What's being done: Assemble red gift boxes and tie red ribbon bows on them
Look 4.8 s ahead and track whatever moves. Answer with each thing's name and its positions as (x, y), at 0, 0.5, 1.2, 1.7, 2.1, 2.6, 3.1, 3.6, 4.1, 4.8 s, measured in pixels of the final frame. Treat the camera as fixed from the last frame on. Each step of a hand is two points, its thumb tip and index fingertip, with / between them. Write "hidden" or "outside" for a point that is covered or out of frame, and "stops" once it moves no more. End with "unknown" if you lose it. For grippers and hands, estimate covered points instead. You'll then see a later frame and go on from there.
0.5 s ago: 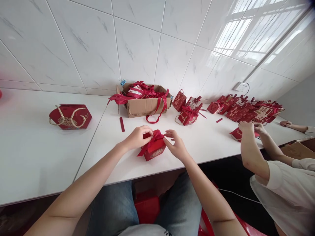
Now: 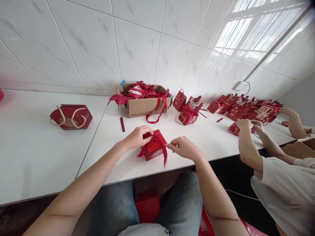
left hand: (152, 137)/(152, 138) (149, 136)/(150, 138) (148, 134)/(149, 135) (153, 133)/(153, 135) (153, 133)/(151, 135) (151, 132)/(150, 134) (152, 131)/(150, 134) (151, 131)/(150, 134) (151, 130)/(152, 133) (147, 133)/(146, 130)
right hand: (166, 143)/(167, 147) (160, 137)/(153, 137) (161, 143)/(151, 142) (161, 141)/(151, 143) (162, 141)/(153, 138) (162, 144)/(152, 138) (161, 146)/(151, 138) (157, 141)/(152, 137) (159, 145)/(151, 138) (160, 140)/(154, 137)

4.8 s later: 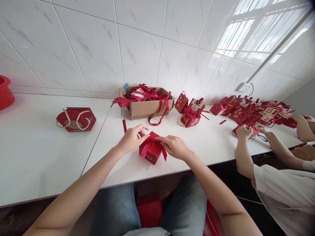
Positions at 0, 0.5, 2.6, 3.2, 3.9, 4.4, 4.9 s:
red gift box with ribbon bow: (151, 149) (152, 149) hidden (183, 115) stops
red gift box with gold rope handles: (76, 120) (76, 120) (76, 120) (77, 119) (145, 132) stops
left hand: (150, 135)/(149, 133) (149, 135)/(147, 134) (124, 134)/(126, 130) (91, 120)/(53, 118) (150, 144)/(135, 121) (138, 134)/(134, 126) (146, 138)/(138, 120)

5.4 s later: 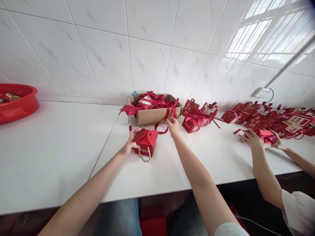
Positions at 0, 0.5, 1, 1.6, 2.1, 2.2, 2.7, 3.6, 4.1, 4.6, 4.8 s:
red gift box with gold rope handles: (146, 142) (147, 143) (147, 141) (148, 142) (153, 147) (154, 150) stops
red satin ribbon: (167, 115) (169, 127) (193, 160) (182, 151) (176, 152) (176, 157) (174, 164) stops
left hand: (136, 146)/(138, 128) (137, 147)/(139, 129) (138, 145)/(140, 128) (140, 146)/(141, 128) (143, 151)/(146, 132) (144, 153)/(148, 133) (145, 155)/(149, 134) stops
right hand: (167, 119)/(168, 118) (169, 131)/(172, 134) (205, 155)/(202, 151) (180, 144)/(180, 140) (167, 143)/(167, 146) (164, 147)/(167, 149) (165, 148)/(171, 150) (161, 144)/(165, 143) (164, 146)/(164, 145) (165, 144)/(164, 146) (162, 144)/(162, 145)

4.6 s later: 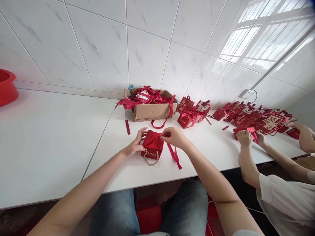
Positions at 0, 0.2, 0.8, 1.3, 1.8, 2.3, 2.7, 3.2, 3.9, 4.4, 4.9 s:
red gift box with gold rope handles: (153, 145) (152, 145) (152, 147) (154, 149) (155, 150) (154, 152) (154, 153) (155, 152) (155, 149) (155, 149) (160, 149)
red satin ribbon: (173, 153) (172, 153) (171, 156) (171, 157) (168, 141) (165, 146) (165, 147) (166, 150) (151, 130) (161, 141) (166, 140)
left hand: (144, 148)/(148, 129) (144, 148)/(148, 129) (144, 149)/(149, 129) (145, 153)/(151, 131) (152, 147)/(151, 132) (146, 138)/(142, 133) (146, 139)/(142, 133) (151, 135)/(147, 140) (137, 102)/(136, 106) (147, 132)/(141, 147) (156, 129)/(156, 132)
right hand: (163, 138)/(162, 140) (161, 138)/(160, 139) (162, 142)/(163, 140) (164, 147)/(162, 145) (172, 124)/(171, 121) (152, 138)/(157, 134) (151, 138)/(155, 133) (151, 137)/(153, 134) (171, 149)/(170, 159) (171, 142)/(169, 149) (176, 135)/(175, 137)

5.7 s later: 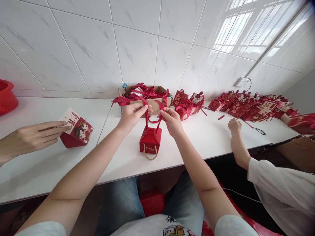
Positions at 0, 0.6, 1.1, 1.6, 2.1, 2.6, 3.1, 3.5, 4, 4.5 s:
red satin ribbon: (157, 117) (155, 106) (155, 105) (156, 99) (156, 100) (157, 101) (160, 106) (159, 111) (156, 115) (155, 113)
left hand: (150, 105)/(152, 108) (152, 94)/(153, 96) (153, 94)/(154, 95) (157, 97)/(156, 96) (159, 99)/(153, 97) (162, 100)/(154, 98) (159, 108)/(160, 109) (155, 111)/(159, 112) (157, 107)/(155, 104) (156, 106)/(154, 105)
right hand: (161, 111)/(162, 111) (164, 99)/(163, 100) (162, 96)/(161, 99) (161, 95)/(160, 98) (158, 100)/(155, 101) (158, 94)/(159, 103) (160, 95)/(159, 101) (160, 97)/(162, 104) (161, 111)/(157, 116) (163, 114)/(159, 116)

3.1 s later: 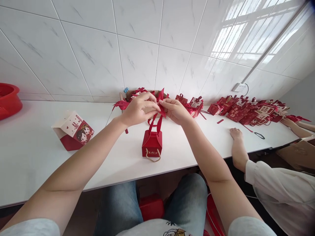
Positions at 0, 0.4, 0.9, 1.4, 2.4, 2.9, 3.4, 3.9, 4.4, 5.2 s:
red satin ribbon: (159, 109) (159, 114) (156, 118) (155, 117) (153, 136) (153, 135) (153, 136) (153, 138) stops
left hand: (159, 112)/(159, 113) (155, 115)/(159, 116) (157, 111)/(155, 108) (156, 110)/(154, 109) (127, 134)/(125, 130) (150, 135)/(147, 136) (148, 136)/(145, 138) (145, 136)/(142, 139) (146, 137)/(142, 140) (155, 144)/(156, 136)
right hand: (160, 100)/(159, 105) (160, 102)/(161, 108) (161, 115)/(157, 119) (163, 117)/(159, 120) (184, 134)/(188, 131) (163, 137)/(158, 135) (166, 139)/(158, 137) (167, 141)/(158, 138) stops

